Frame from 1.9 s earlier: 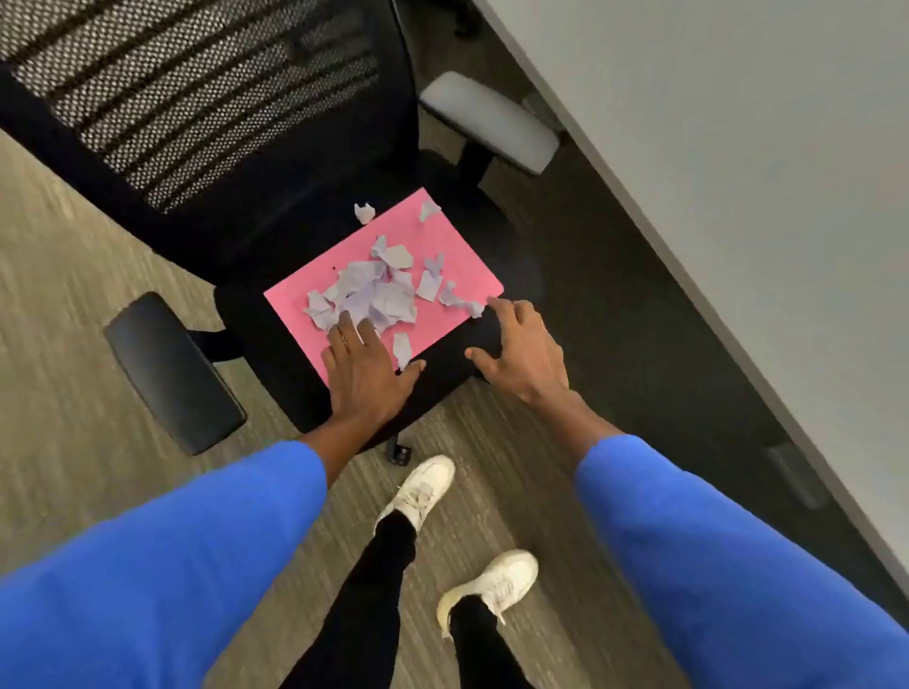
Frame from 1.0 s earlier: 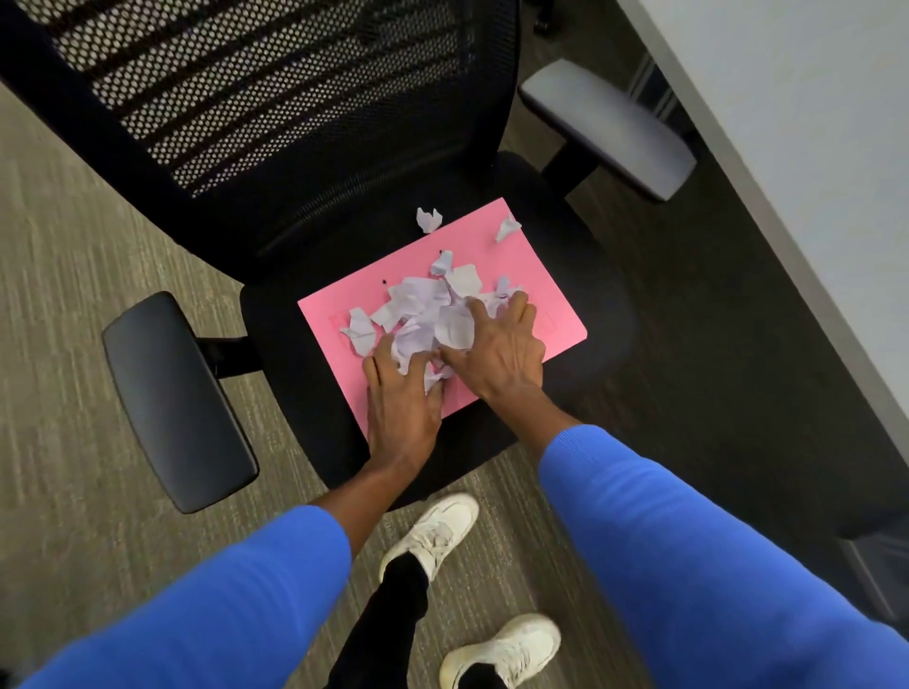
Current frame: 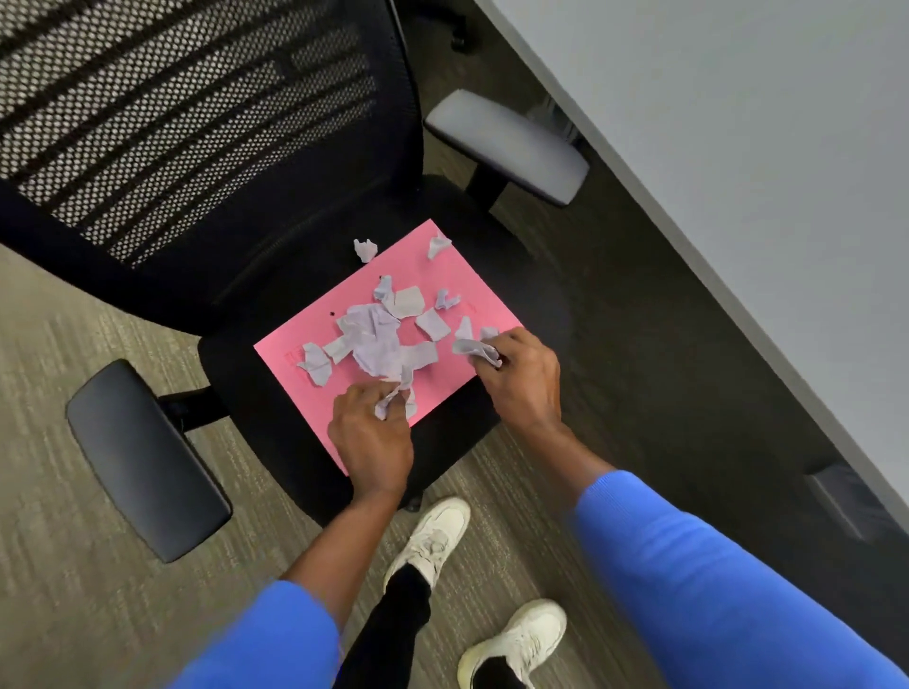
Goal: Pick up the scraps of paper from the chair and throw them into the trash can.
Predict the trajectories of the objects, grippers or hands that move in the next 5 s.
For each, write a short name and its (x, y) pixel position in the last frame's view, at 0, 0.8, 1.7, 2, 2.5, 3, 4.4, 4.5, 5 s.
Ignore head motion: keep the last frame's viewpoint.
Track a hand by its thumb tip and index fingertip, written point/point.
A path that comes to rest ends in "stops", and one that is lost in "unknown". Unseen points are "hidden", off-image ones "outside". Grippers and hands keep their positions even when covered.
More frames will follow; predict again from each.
bunch of white paper scraps: (396, 399) (646, 516) (742, 591) (732, 599) hidden hidden hidden hidden hidden
bunch of white paper scraps: (474, 345) (733, 574) (790, 647) hidden hidden hidden hidden hidden hidden
bunch of white paper scraps: (335, 352) (335, 352) (335, 352) (335, 352) (335, 352) (335, 352) (370, 351) stops
bunch of white paper scraps: (398, 358) (398, 358) (398, 358) (398, 358) (398, 358) (398, 358) (395, 341) (395, 338) (412, 326)
left hand: (401, 398)/(399, 390) (689, 543)/(676, 533) (782, 637)/(766, 624) (763, 642)/(766, 605) (736, 584)/(733, 577) (599, 448)/(590, 452) (378, 364)/(369, 329) (369, 361)/(363, 334) (361, 361)/(357, 349)
right hand: (473, 355)/(478, 348) (723, 585)/(732, 581) (781, 663)/(791, 660) (791, 663)/(800, 649) (760, 605)/(756, 596) (620, 453)/(626, 428) (399, 364)/(378, 317) (402, 356)/(387, 322) (423, 327)/(417, 317)

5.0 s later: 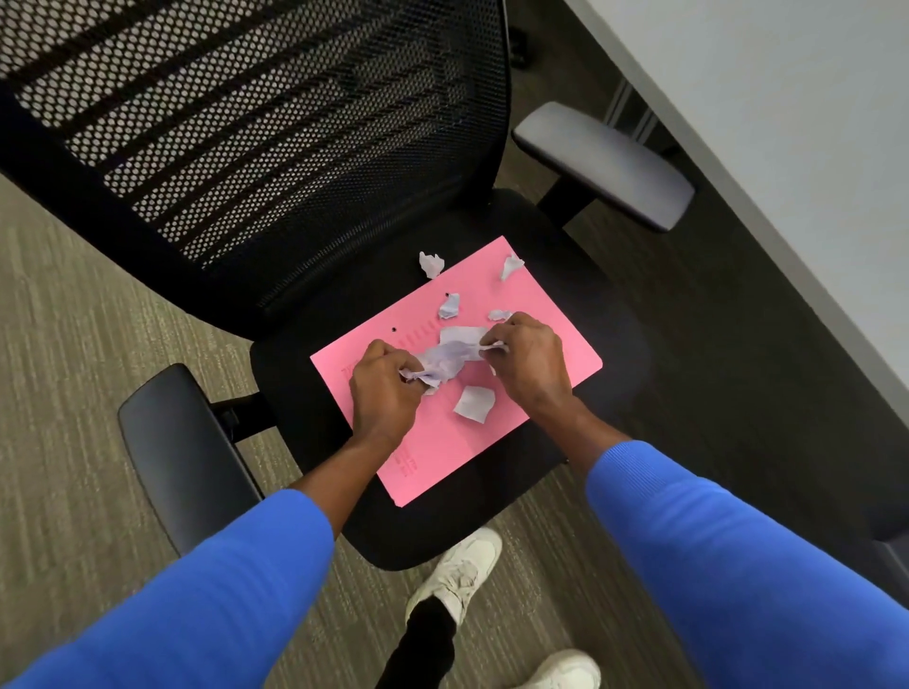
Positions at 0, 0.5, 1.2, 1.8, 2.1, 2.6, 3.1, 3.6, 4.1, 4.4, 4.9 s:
bunch of white paper scraps: (429, 369) (414, 369) (707, 509) outside outside outside hidden hidden hidden hidden hidden
bunch of white paper scraps: (480, 349) (518, 350) (733, 527) outside outside hidden hidden hidden hidden hidden hidden
left hand: (422, 383)/(419, 369) (414, 366)/(402, 371) (666, 483)/(650, 484) outside outside outside outside (752, 590)/(742, 591) (552, 418)/(532, 394) (500, 412)/(449, 334) (478, 400)/(471, 333)
right hand: (493, 352)/(487, 341) (510, 349)/(509, 334) (709, 517)/(712, 501) outside outside outside outside (782, 572)/(795, 553) (596, 410)/(618, 372) (526, 376)/(561, 305) (498, 333)/(471, 256)

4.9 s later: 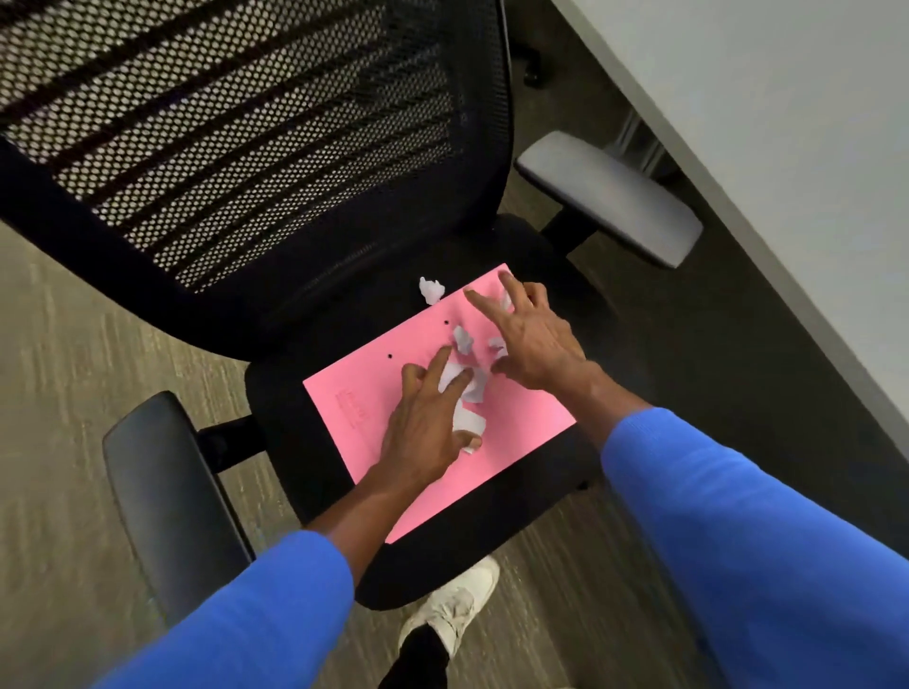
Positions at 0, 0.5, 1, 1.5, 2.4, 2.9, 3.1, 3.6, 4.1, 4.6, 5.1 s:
bunch of white paper scraps: (462, 395) (463, 397) (461, 401) (476, 417) (450, 309) (454, 300) (453, 299) (454, 289) (535, 347) (750, 561) outside
bunch of small paper scraps: (497, 344) (483, 339) (536, 378) (525, 406) (494, 398) (494, 399) (493, 399) (492, 401) (595, 448) (775, 637) outside
left hand: (475, 433)/(469, 363) (452, 416)/(455, 393) (448, 412)/(448, 405) (467, 431)/(463, 427) (435, 316)/(415, 268) (437, 298)/(431, 286) (436, 295)/(425, 282) (442, 285)/(433, 281) (521, 345)/(516, 341) (733, 553)/(731, 545) outside
right hand: (498, 364)/(472, 285) (484, 370)/(474, 349) (533, 371)/(529, 361) (522, 401)/(522, 385) (499, 384)/(503, 386) (499, 384)/(502, 384) (496, 382)/(500, 381) (497, 383)/(499, 383) (599, 432)/(599, 435) (787, 622)/(787, 630) outside

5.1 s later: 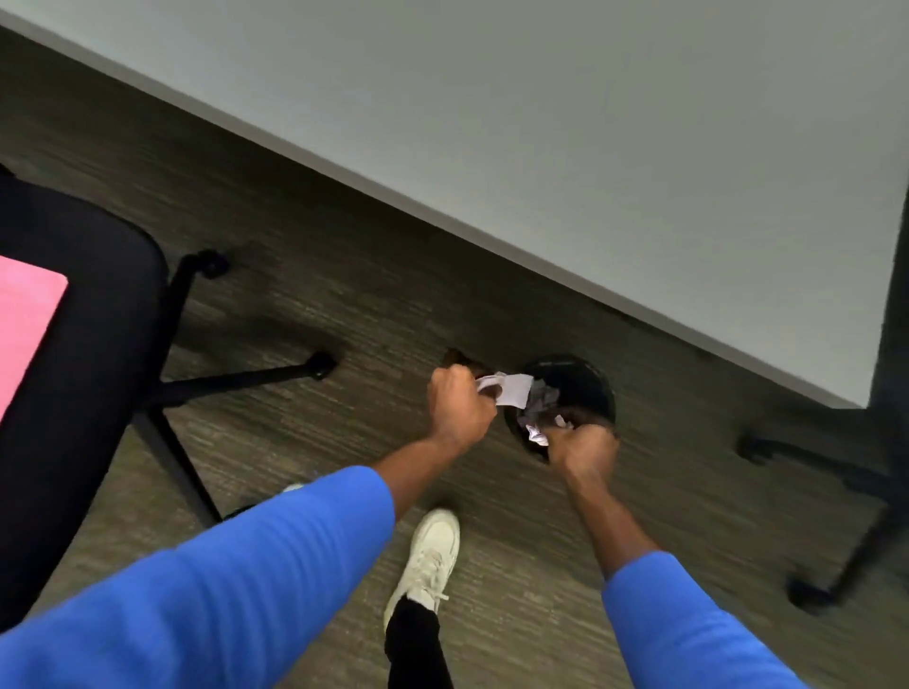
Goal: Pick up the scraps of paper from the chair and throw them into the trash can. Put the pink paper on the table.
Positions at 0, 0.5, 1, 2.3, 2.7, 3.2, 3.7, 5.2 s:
pink paper folder: (21, 320) (21, 320) (21, 320) (21, 320) (21, 320) (21, 403) (77, 379) outside
bunch of white paper scraps: (507, 388) (572, 408) (559, 403) hidden hidden hidden hidden hidden
bunch of small paper scraps: (547, 430) (588, 425) hidden hidden hidden hidden hidden hidden
left hand: (494, 388)/(480, 387) (570, 400)/(558, 388) (578, 442)/(546, 378) outside outside outside outside outside
right hand: (545, 421)/(550, 423) (600, 409)/(600, 414) (575, 415)/(594, 391) (81, 403)/(62, 373) outside/(22, 381) outside/(15, 388) (67, 409)/(55, 372) outside

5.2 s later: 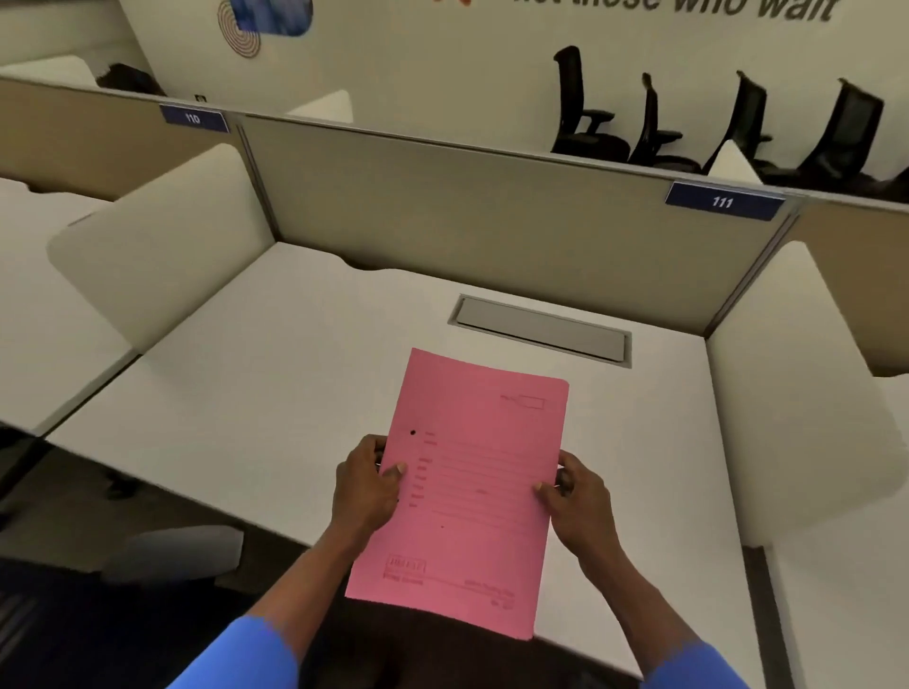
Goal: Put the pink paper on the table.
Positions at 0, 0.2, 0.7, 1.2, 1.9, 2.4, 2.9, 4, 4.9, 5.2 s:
pink paper folder: (466, 489) (472, 450) (440, 368) (413, 337) (406, 345) (403, 329) (405, 323) (408, 313) stops
left hand: (402, 460)/(396, 445) (410, 428)/(403, 413) (393, 350)/(388, 334) (372, 332)/(368, 303) (372, 337)/(364, 319) (368, 320)/(363, 306) (381, 342)/(363, 319) (386, 331)/(371, 305) (395, 345)/(391, 347) (404, 394)/(399, 401)
right hand: (542, 485)/(542, 452) (544, 457)/(537, 418) (495, 385)/(503, 358) (456, 341)/(465, 327) (444, 354)/(450, 340) (431, 343)/(436, 329) (404, 380)/(423, 338) (405, 356)/(424, 326) (437, 382)/(448, 371) (450, 417)/(460, 410)

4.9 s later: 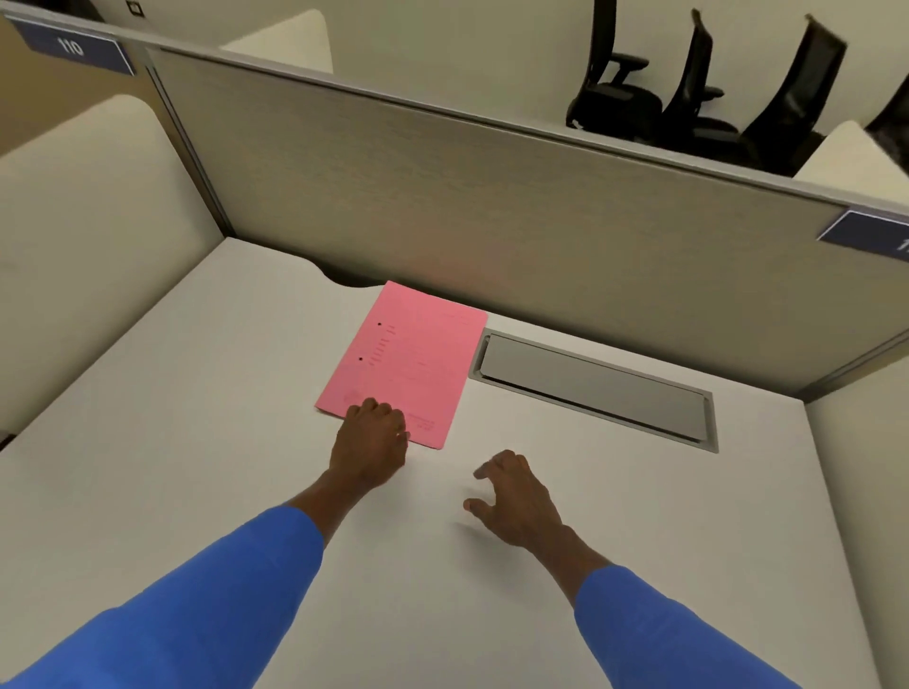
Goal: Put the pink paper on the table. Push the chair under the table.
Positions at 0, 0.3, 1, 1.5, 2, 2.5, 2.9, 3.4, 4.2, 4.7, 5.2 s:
left hand: (402, 434)/(395, 434) (423, 540)/(414, 545) outside outside unknown
right hand: (467, 501)/(479, 473) (495, 583)/(506, 558) outside outside outside unknown

